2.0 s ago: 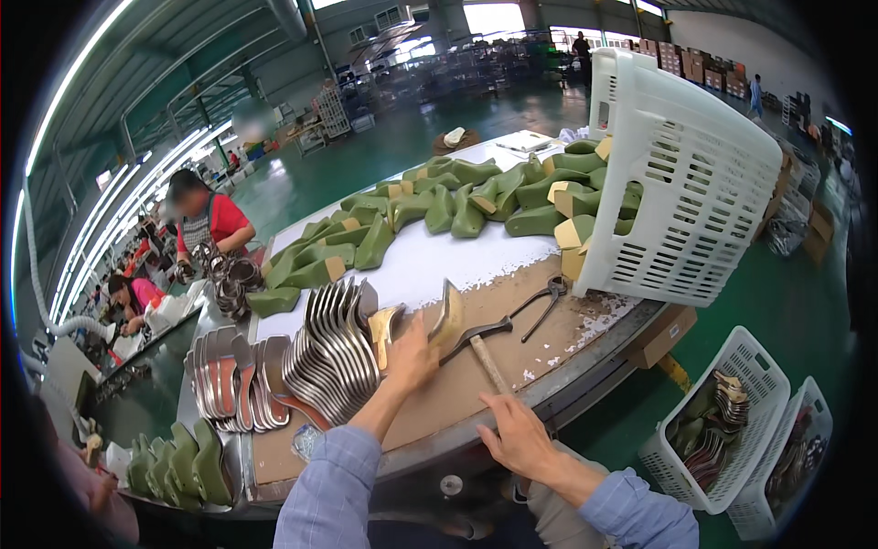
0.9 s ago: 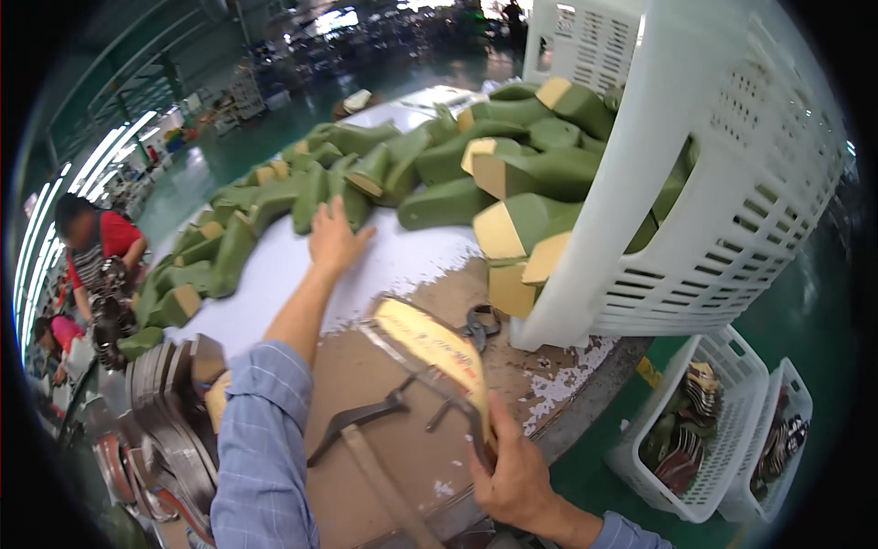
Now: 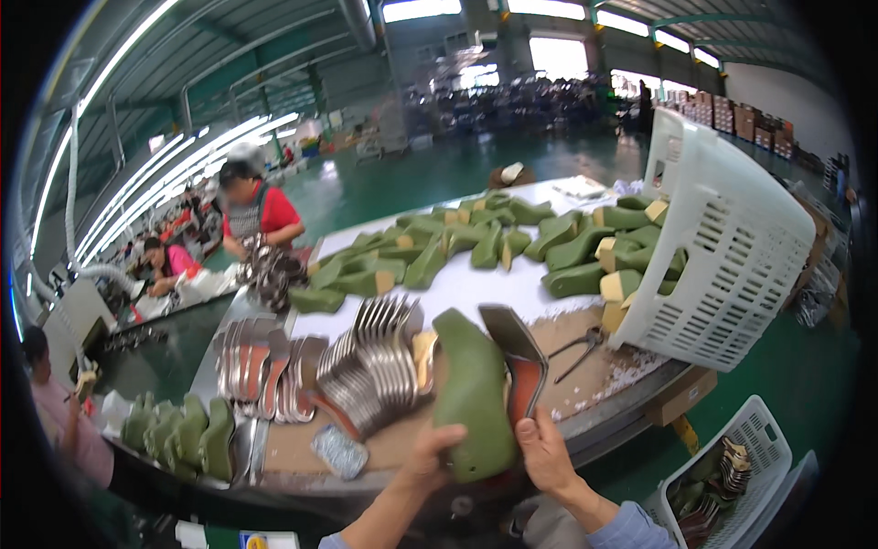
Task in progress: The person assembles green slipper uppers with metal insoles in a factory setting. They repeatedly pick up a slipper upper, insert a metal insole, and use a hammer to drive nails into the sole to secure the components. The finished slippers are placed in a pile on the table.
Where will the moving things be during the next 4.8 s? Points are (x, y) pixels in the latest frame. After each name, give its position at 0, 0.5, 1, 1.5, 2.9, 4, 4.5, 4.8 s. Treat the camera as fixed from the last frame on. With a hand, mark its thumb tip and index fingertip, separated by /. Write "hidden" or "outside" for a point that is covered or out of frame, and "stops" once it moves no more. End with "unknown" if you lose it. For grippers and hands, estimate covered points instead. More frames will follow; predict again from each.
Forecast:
wooden-handled hammer: (519, 397) (519, 397) (519, 397) (519, 397) (523, 400) (569, 466) (561, 477) (547, 493)
green shoe last: (471, 395) (387, 491) (370, 486) (374, 482) (378, 484) (373, 493) (401, 500) (400, 500)
metallic-edged insole: (521, 364) (389, 472) (385, 496) (388, 495) (405, 493) stops
left hand: (459, 430)/(475, 397) (310, 447)/(330, 419) (346, 444)/(338, 439) (338, 437)/(336, 434) (449, 485)/(449, 479) (458, 492)/(456, 485) (432, 517)/(437, 479) (434, 513)/(444, 480)
right hand: (517, 420)/(521, 395) (454, 502)/(438, 457) (449, 510)/(427, 477) (453, 506)/(430, 475) (537, 429)/(538, 397) (571, 527)/(575, 491) (572, 526)/(580, 492) (560, 537)/(565, 505)

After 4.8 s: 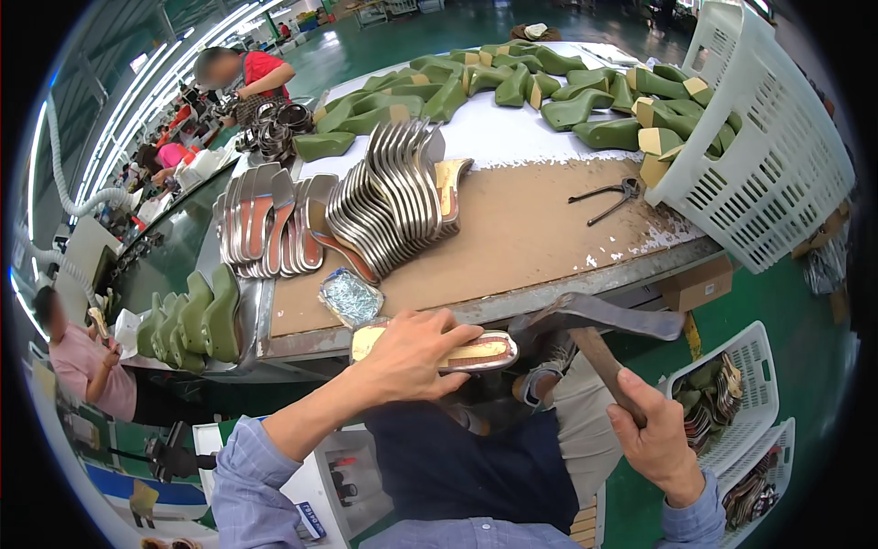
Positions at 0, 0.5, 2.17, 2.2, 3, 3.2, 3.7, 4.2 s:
wooden-handled hammer: (601, 354) (576, 338) (512, 307) (512, 305) (512, 308) (515, 308) (514, 305) (580, 321)
green shoe last: (434, 354) (430, 351) (424, 335) (422, 335) (424, 333) (445, 339) (422, 342) (421, 344)
left hand: (462, 376)/(476, 333) (466, 376)/(474, 334) (331, 301)/(320, 299) (338, 291)/(330, 286) (342, 278)/(341, 272) (425, 314)/(431, 299) (489, 343)/(487, 337) (490, 346)/(489, 342)
right hand: (607, 414)/(621, 371) (603, 397)/(601, 357) (504, 344)/(504, 338) (504, 344)/(504, 338) (506, 342)/(505, 336) (507, 344)/(506, 338) (522, 339)/(510, 338) (592, 374)/(595, 330)

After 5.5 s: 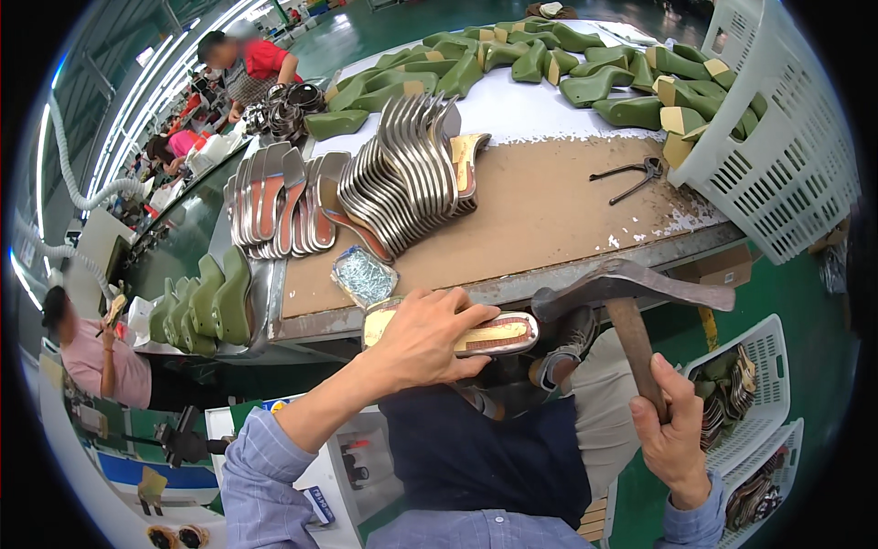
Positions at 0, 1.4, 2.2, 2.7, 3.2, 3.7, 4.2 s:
wooden-handled hammer: (634, 336) (578, 342) (559, 223) (561, 219) (560, 220) (563, 233) (563, 233)
green shoe last: (450, 335) (452, 332) (255, 276) (262, 295) (248, 295) stops
metallic-edged insole: (450, 329) (449, 327) (251, 319) hidden hidden hidden hidden
metallic-edged insole: hidden hidden hidden (240, 208) (240, 208) (253, 189) (231, 236)
left hand: (482, 360)/(491, 312) (480, 360)/(490, 312) (213, 271)/(212, 253) (260, 313)/(238, 316) (272, 239)/(265, 228) (263, 213)/(249, 222) (245, 280)/(245, 268)
right hand: (627, 405)/(650, 362) (591, 396)/(597, 359) (585, 273)/(573, 252) (585, 268)/(576, 249) (583, 270)/(573, 254) (604, 228)/(617, 197) (647, 154)/(644, 144)

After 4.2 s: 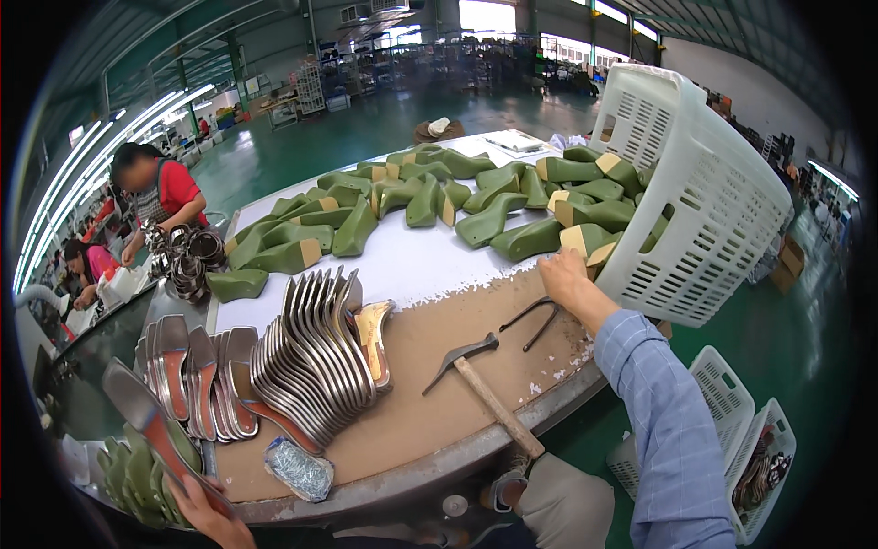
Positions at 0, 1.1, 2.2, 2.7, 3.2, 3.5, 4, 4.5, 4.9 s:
wooden-handled hammer: (487, 395) (487, 395) (487, 395) (487, 395) (487, 395) (487, 395) (478, 377) (546, 434) (536, 466)
green shoe last: (579, 253) (509, 309) (389, 536) (388, 532) (387, 533) (400, 527) (407, 522) (406, 525) (397, 522)
metallic-edged insole: (158, 432) (341, 485) (361, 507) (372, 509) (372, 511) (397, 507) (396, 514) (398, 517) (390, 515)
left hand: (183, 477)/(178, 459) (369, 519)/(341, 484) (310, 516)/(281, 460) (310, 462)/(303, 455) (279, 447)/(277, 438) (373, 481)/(375, 474) (445, 489)/(442, 484) (455, 494)/(451, 488) (458, 498)/(445, 480)
right hand: (551, 279)/(547, 270) (567, 307)/(548, 298) (471, 507)/(467, 477) (461, 513)/(438, 475) (459, 515)/(437, 479) (461, 515)/(440, 473) (504, 413)/(490, 382) (570, 482)/(569, 442) (568, 507)/(564, 476)

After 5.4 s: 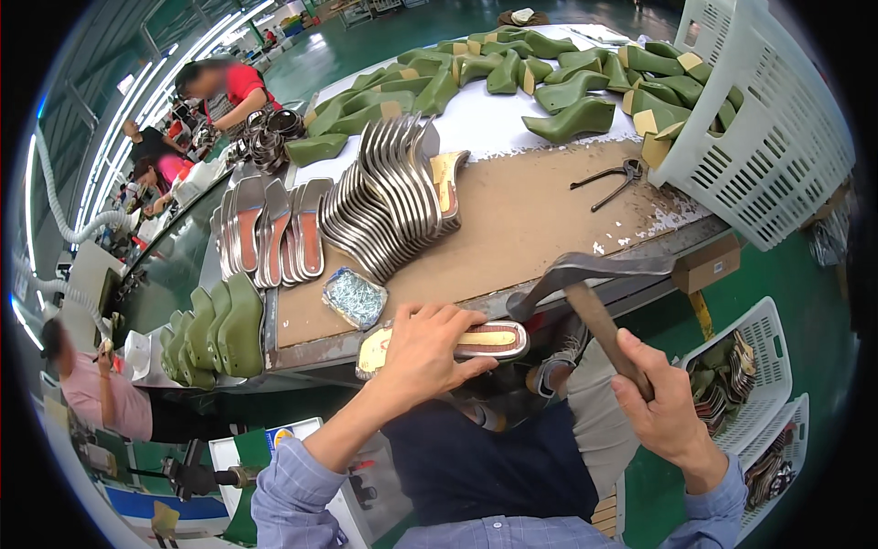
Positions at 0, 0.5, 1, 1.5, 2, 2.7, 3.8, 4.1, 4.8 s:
wooden-handled hammer: (598, 318) (560, 324) (589, 301) (571, 235) (559, 225) (558, 227) (550, 242) stops
green shoe last: (444, 355) (444, 355) (442, 355) (449, 364) (271, 328) (270, 311) stops
green shoe last: (571, 122) (571, 122) (571, 122) (571, 122) (571, 122) (571, 122) (572, 131) (566, 137) (409, 377)
metallic-edged insole: (447, 183) (447, 183) (447, 183) (447, 183) (447, 183) (447, 183) (341, 408) (376, 361) (347, 325)
left hand: (488, 363)/(480, 322) (498, 362)/(483, 321) (494, 363)/(480, 319) (499, 369)/(506, 312) (286, 360)/(269, 368) (477, 223)/(463, 182) (360, 404)/(366, 397) (391, 356)/(392, 343) (372, 362)/(381, 296)
right hand: (615, 385)/(623, 334) (601, 382)/(594, 338) (612, 366)/(615, 318) (604, 281)/(593, 248) (578, 269)/(570, 258) (566, 277)/(561, 261) (610, 141)/(598, 118) (585, 135)/(587, 142) (497, 403)/(489, 337)

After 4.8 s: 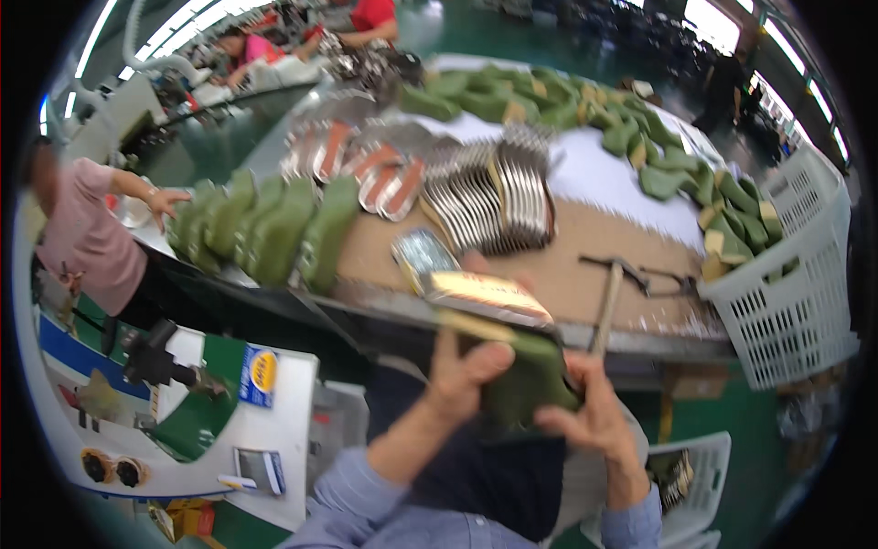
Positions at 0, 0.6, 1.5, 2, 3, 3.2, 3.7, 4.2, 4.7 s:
wooden-handled hammer: (608, 305) (608, 305) (608, 305) (641, 311) (637, 339) (638, 339) (659, 332) (654, 362) (659, 381)
green shoe last: (514, 371) (489, 374) (501, 380) (515, 367) stops
metallic-edged insole: (487, 298) (486, 347) (507, 361) (515, 353) (507, 351) stops
left hand: (493, 344)/(501, 281) (434, 262)/(427, 244) (539, 301)/(538, 294) (560, 359)/(569, 348) (559, 349)/(551, 344) (552, 348)/(539, 344) (561, 358)/(554, 353) (556, 363)/(549, 355) (563, 362)/(552, 355)
right hand: (534, 419)/(558, 359) (533, 389)/(544, 350) (578, 331)/(595, 308) (637, 330)/(644, 304) (631, 361)/(642, 335) (631, 364)/(644, 336) (651, 375)/(664, 341) (649, 420)/(661, 381) (651, 436)/(671, 395)

